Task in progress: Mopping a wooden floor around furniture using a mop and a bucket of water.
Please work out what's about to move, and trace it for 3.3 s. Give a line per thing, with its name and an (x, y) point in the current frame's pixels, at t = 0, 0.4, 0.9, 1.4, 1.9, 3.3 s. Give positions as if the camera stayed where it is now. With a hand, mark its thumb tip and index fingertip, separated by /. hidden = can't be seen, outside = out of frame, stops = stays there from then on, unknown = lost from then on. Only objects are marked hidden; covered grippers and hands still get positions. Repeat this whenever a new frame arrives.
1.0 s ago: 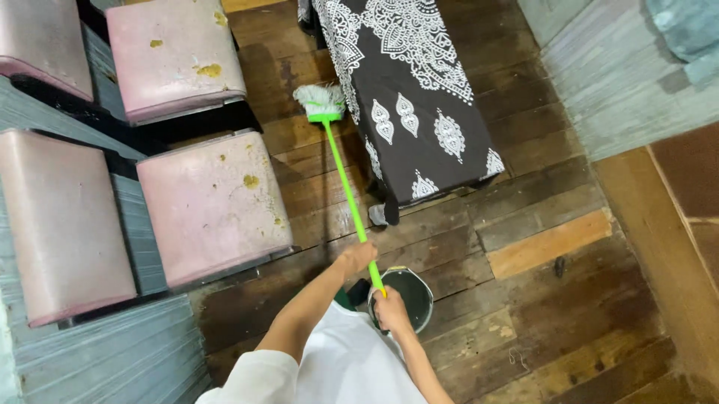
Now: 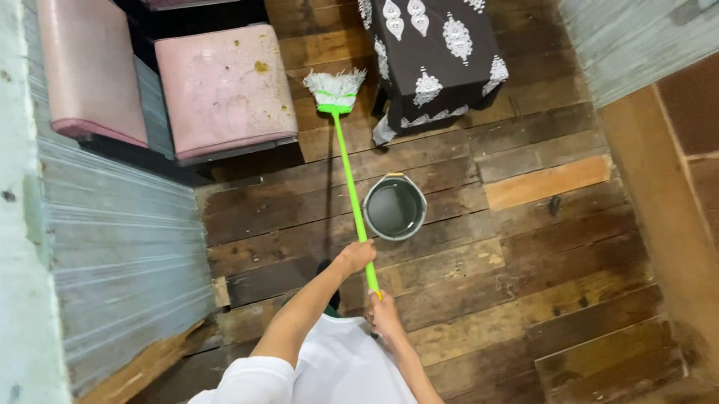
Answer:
green-handled string mop: (351, 185) (364, 208) (357, 176) (331, 115) (326, 58) outside
left hand: (365, 258)/(366, 256) (383, 282)/(385, 281) (372, 244)/(373, 244) (350, 190)/(352, 192) (347, 140)/(350, 138) outside
right hand: (371, 290)/(370, 298) (395, 316)/(396, 324) (379, 273)/(378, 281) (348, 203)/(345, 209) (352, 133)/(350, 141) outside

